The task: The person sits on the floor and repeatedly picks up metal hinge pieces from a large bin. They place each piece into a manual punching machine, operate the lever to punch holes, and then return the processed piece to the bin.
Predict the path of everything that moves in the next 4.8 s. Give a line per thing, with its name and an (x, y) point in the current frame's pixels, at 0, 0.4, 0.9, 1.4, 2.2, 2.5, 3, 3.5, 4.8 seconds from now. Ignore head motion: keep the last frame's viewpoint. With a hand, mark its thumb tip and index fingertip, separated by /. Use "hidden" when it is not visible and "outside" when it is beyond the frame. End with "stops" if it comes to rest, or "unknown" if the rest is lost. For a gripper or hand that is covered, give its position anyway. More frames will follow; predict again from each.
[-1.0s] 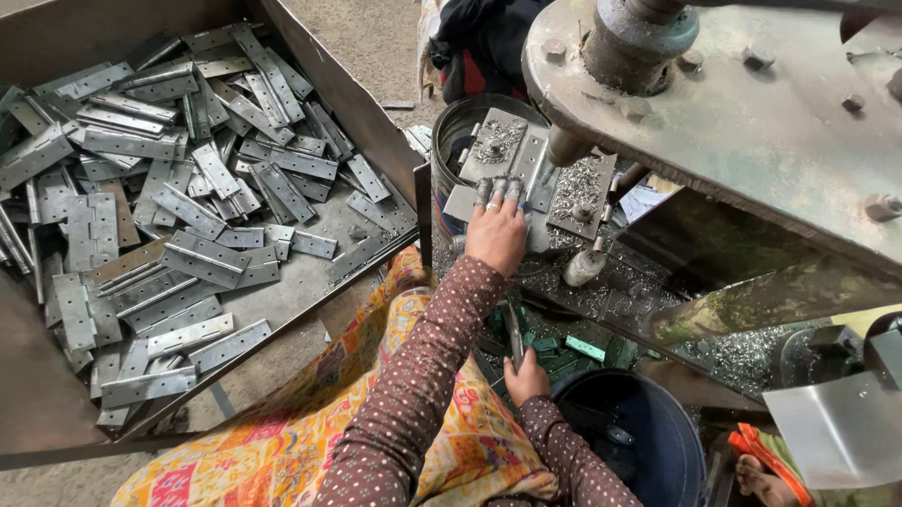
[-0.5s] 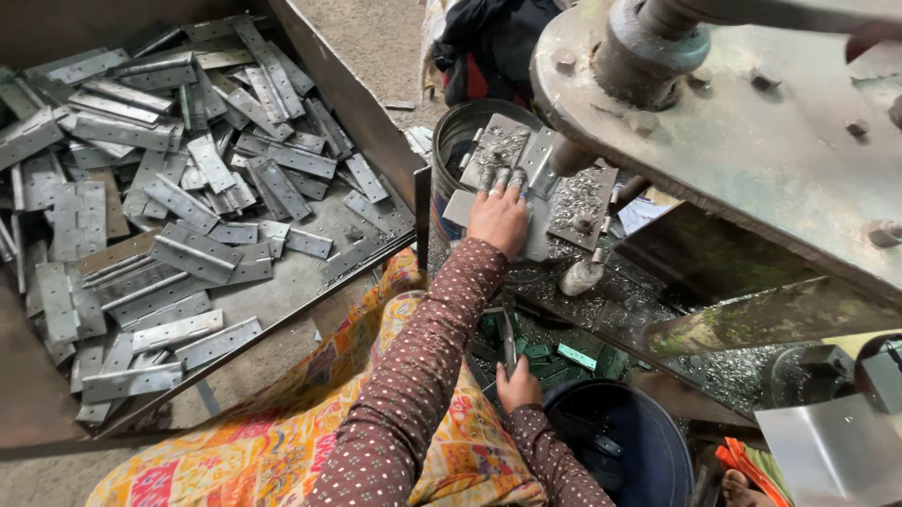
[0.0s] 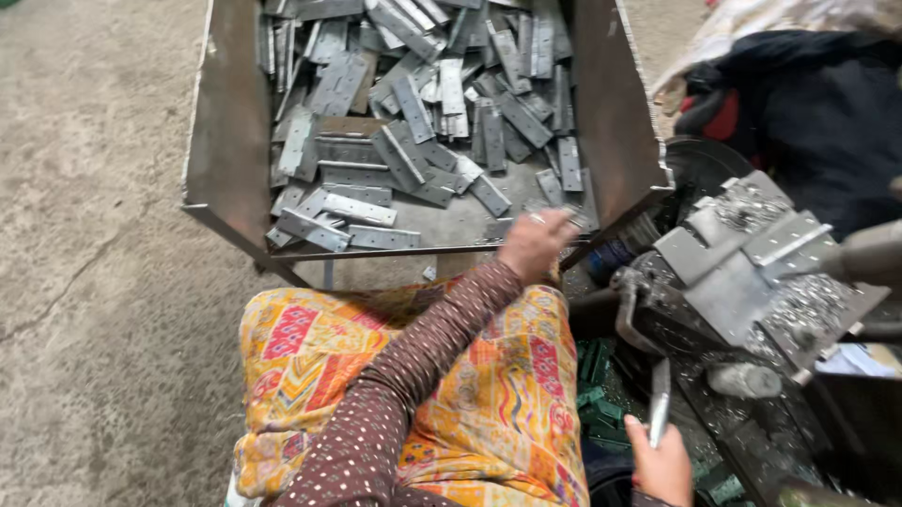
steel butt hinge: (788, 244) (788, 244) (788, 244) (788, 244) (788, 244) (797, 234) (806, 227) hidden hidden
steel butt hinge: (402, 155) (415, 179) (414, 183) (436, 200) (749, 316) (765, 291) (773, 281) (766, 284) (800, 255)
metal lever handle: (658, 408) (668, 412) (673, 411) (662, 405) (655, 402) (623, 398) (643, 406) (613, 401) (625, 403)
left hand: (562, 255)/(573, 230) (421, 172)/(384, 123) (428, 214)/(397, 181) (434, 206)/(420, 181) (716, 348)/(710, 313) (716, 308)/(719, 288) (713, 314)/(711, 296) (707, 309)/(705, 298) (737, 280)/(731, 275)
right hand: (628, 424)/(639, 441) (631, 421)/(644, 438) (636, 421)/(648, 442) (632, 418)/(644, 434) (628, 414)/(653, 432) (600, 411)/(617, 422) (612, 421)/(633, 437) (593, 415)/(610, 423) (605, 416)/(620, 425)

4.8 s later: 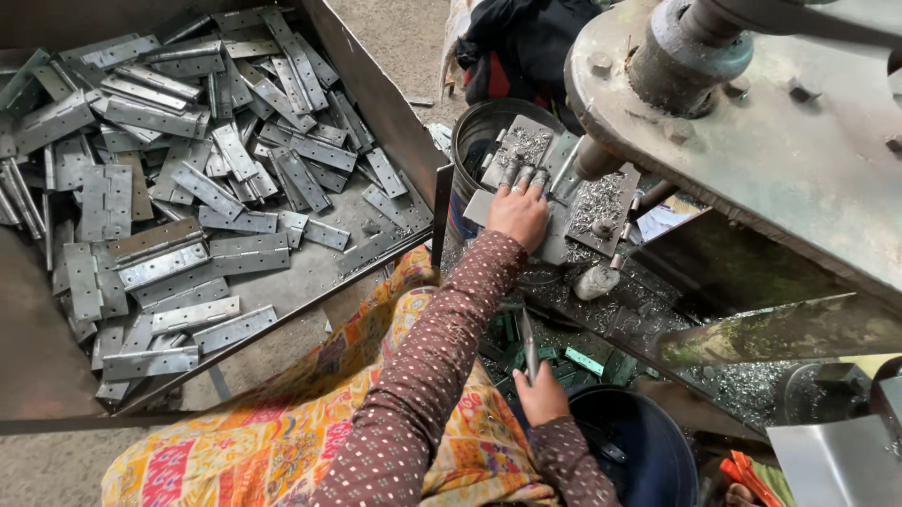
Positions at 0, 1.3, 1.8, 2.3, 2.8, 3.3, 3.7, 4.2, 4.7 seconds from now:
steel butt hinge: (562, 168) (506, 210) (519, 218) (541, 239) (549, 211) (551, 214) (553, 195) (559, 179) (560, 168)
metal lever handle: (528, 346) (540, 337) (545, 333) (545, 340) (535, 342) (535, 350) (521, 348) (520, 346) (530, 346)
left hand: (541, 206)/(537, 204) (537, 226)/(539, 202) (547, 250)/(521, 226) (548, 275)/(526, 247) (539, 234)/(535, 222) (531, 250)/(529, 240) (532, 240)/(527, 232) (543, 225)/(540, 218) (540, 215)/(537, 213)

